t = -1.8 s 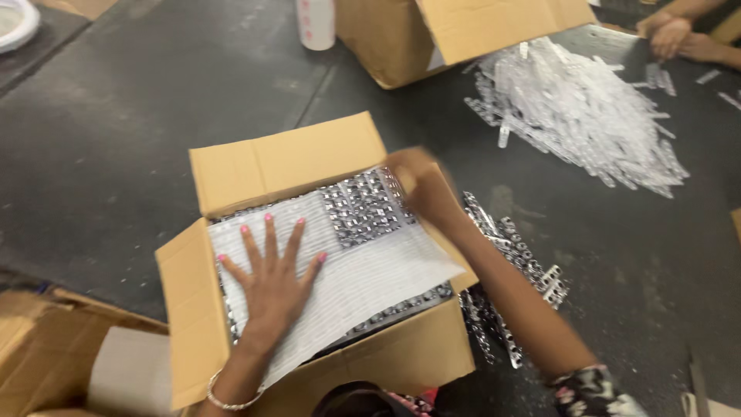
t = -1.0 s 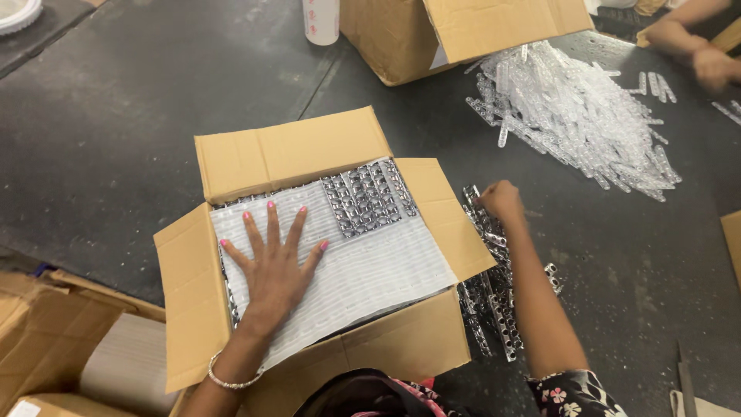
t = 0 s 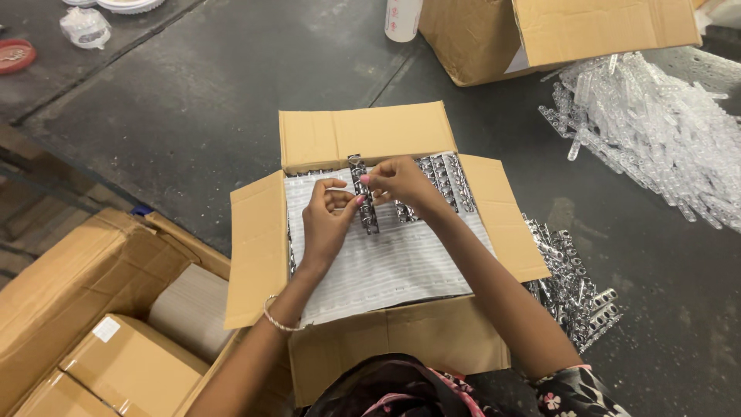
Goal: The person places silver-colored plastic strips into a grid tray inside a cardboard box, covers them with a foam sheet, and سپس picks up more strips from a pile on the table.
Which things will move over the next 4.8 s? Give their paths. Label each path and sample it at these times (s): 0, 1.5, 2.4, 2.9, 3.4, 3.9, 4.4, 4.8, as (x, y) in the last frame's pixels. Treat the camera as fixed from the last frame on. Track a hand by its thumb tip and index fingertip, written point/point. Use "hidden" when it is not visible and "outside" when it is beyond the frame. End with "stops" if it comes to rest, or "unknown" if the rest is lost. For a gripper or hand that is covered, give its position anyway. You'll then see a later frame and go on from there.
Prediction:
silver plastic strip: (362, 195) (394, 198) stops
bunch of silver plastic strips: hidden (600, 317) (622, 318) (613, 314) (522, 204) (446, 211) (463, 213) (457, 217)
silver plastic strip: hidden hidden hidden hidden (504, 215) (359, 194) hidden hidden
left hand: (360, 197)/(346, 187) (420, 220)/(414, 179) (404, 218)/(385, 176) (372, 221)/(369, 198) (482, 228)/(486, 222) (364, 192)/(357, 196) (367, 194)/(364, 190) (366, 187)/(368, 184)
right hand: (363, 179)/(368, 188) (617, 266)/(622, 272) (613, 302)/(635, 298) (621, 293)/(618, 292) (530, 209)/(518, 201) (450, 203)/(447, 205) (469, 211)/(462, 206) (462, 213)/(455, 209)

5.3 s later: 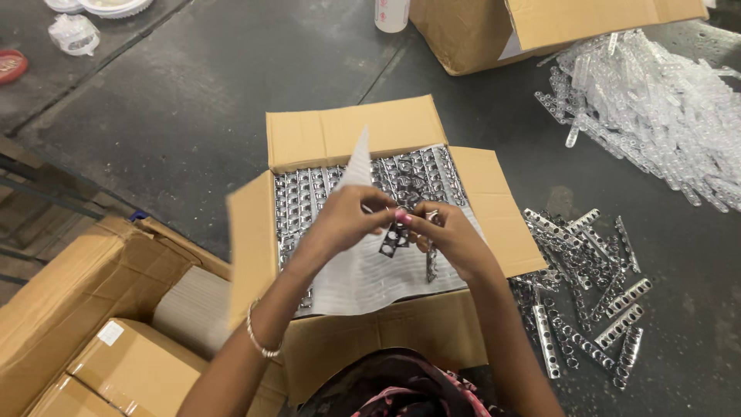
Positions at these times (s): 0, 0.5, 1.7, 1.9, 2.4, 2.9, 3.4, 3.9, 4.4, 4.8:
white foam sheet: (380, 246) (373, 247) (372, 229) (370, 229) (377, 235) stops
bunch of silver plastic strips: (405, 218) (373, 222) (425, 241) (423, 242) (379, 212) (292, 194) (289, 191) (297, 194) (296, 195) (304, 182)
left hand: (403, 213)/(389, 209) (350, 244)/(331, 219) (352, 268)/(313, 199) (357, 270)/(345, 208) (369, 298)/(346, 218) (285, 215)/(286, 217) (290, 206)/(286, 220) (289, 203)/(274, 209) (302, 194)/(295, 187) (317, 187)/(314, 191)
right hand: (403, 220)/(411, 232) (370, 222)/(373, 225) (427, 244)/(426, 246) (427, 245)/(423, 243) (388, 206)/(387, 215) (301, 190)/(312, 198) (304, 177)/(312, 183) (306, 192)/(317, 198) (318, 168)/(312, 169) (316, 153)/(301, 141)

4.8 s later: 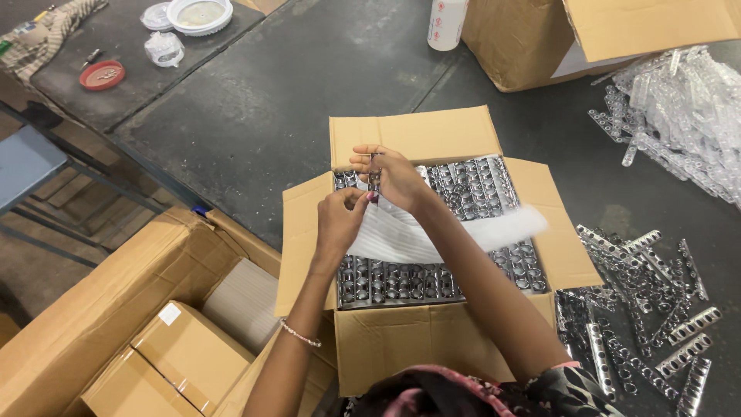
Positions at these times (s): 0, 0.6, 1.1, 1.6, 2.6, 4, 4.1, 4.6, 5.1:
silver plastic strip: (425, 185) (425, 185) (425, 185) (425, 185) (428, 199) (377, 196) stops
silver plastic strip: (455, 212) (455, 212) (455, 212) (455, 212) (455, 212) (455, 212) (455, 212) (460, 221) (412, 181)
left hand: (371, 193)/(367, 197) (377, 263)/(366, 238) (352, 305)/(371, 298) (378, 248)/(371, 238) (394, 241)/(365, 197) (392, 236)/(363, 194) (396, 238)/(369, 191) (398, 237)/(374, 197) (398, 237)/(375, 197)
right hand: (371, 162)/(357, 151) (368, 186)/(378, 186) (361, 178)/(373, 174) (362, 182)/(372, 183) (427, 197)/(444, 200) (375, 190)/(384, 197) (374, 189)/(386, 198) (448, 224)/(468, 232) (413, 198)/(426, 204)

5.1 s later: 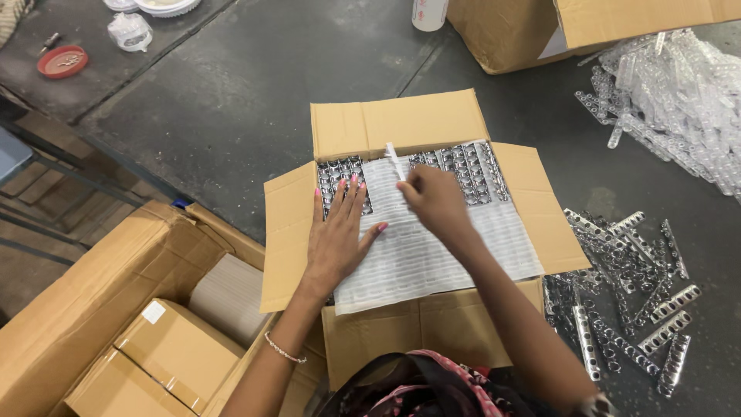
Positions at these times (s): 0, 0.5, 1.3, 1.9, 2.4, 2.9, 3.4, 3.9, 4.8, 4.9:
silver plastic strip: (420, 182) (420, 182) (420, 182) (414, 186) (382, 179) stops
silver plastic strip: (397, 169) (368, 180) (372, 183) (371, 183) (371, 183) (371, 183) (371, 183) (371, 183) hidden hidden
silver plastic strip: (430, 180) (430, 180) (430, 180) (430, 180) (428, 181) (426, 182) (424, 183) (423, 183) (395, 181) (395, 181)
left hand: (385, 226)/(360, 185) (382, 225)/(358, 182) (384, 225)/(358, 183) (387, 228)/(370, 186) (386, 227)/(369, 185) (390, 219)/(373, 179) (390, 213)/(381, 177) (390, 212)/(382, 177) (392, 215)/(396, 184) (393, 214)/(397, 184)
right hand: (400, 185)/(413, 191) (363, 183)/(377, 183) (368, 175)/(380, 186) (414, 201)/(431, 202) (384, 184)/(392, 193) (382, 190)/(394, 197) (425, 173)/(435, 175) (420, 183)/(434, 189) (432, 164)/(437, 169) (437, 175)/(448, 178)

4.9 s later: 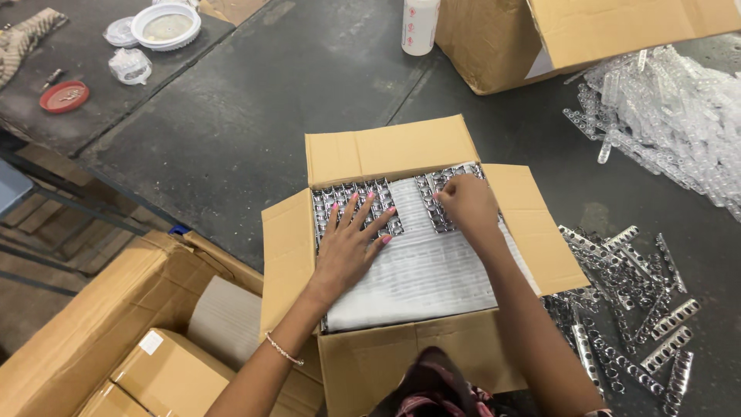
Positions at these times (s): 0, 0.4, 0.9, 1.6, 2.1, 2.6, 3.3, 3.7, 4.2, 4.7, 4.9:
silver plastic strip: (431, 205) (429, 205) (433, 206) (444, 199) (402, 202) stops
silver plastic strip: hidden hidden hidden (454, 198) (447, 198) (441, 198) (437, 198) (440, 196) (417, 192) (414, 201) (414, 203)
left hand: (390, 238)/(394, 207) (391, 239)/(394, 207) (391, 239)/(393, 208) (391, 240)/(393, 207) (394, 239)/(392, 205) (405, 232)/(401, 195) stops
right hand: (433, 197)/(444, 199) (426, 200)/(437, 201) (433, 195)/(442, 200) (441, 189)/(447, 199) (402, 193)/(408, 201) (423, 184)/(427, 191) (434, 199)/(441, 199) (439, 198)/(446, 199) (411, 191)/(419, 193) (409, 202)/(411, 204) (446, 198)/(452, 197)

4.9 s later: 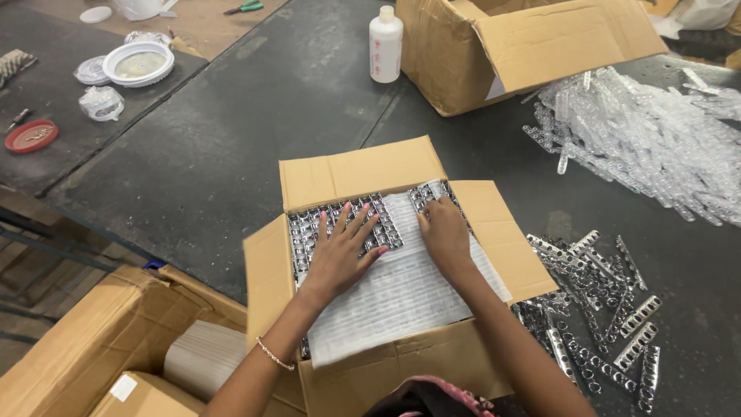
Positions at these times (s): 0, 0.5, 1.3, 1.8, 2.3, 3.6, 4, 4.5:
silver plastic strip: (423, 212) (426, 209) (396, 218) stops
silver plastic strip: (435, 210) (435, 210) (435, 210) (432, 209) (435, 203) (411, 217) stops
silver plastic strip: (459, 208) (459, 208) (459, 208) (459, 208) (459, 208) (455, 192) (421, 213) (422, 214)
left hand: (386, 250)/(376, 214) (390, 251)/(389, 218) (386, 249)/(384, 216) (401, 247)/(399, 212) (400, 246)/(399, 215) (412, 244)/(413, 213) stops
right hand: (418, 215)/(424, 214) (421, 211)/(428, 216) (388, 231)/(393, 221) (423, 223)/(434, 216) (435, 209)/(444, 211) (450, 199)/(457, 204) (420, 216)/(425, 214) (423, 218)/(424, 216)

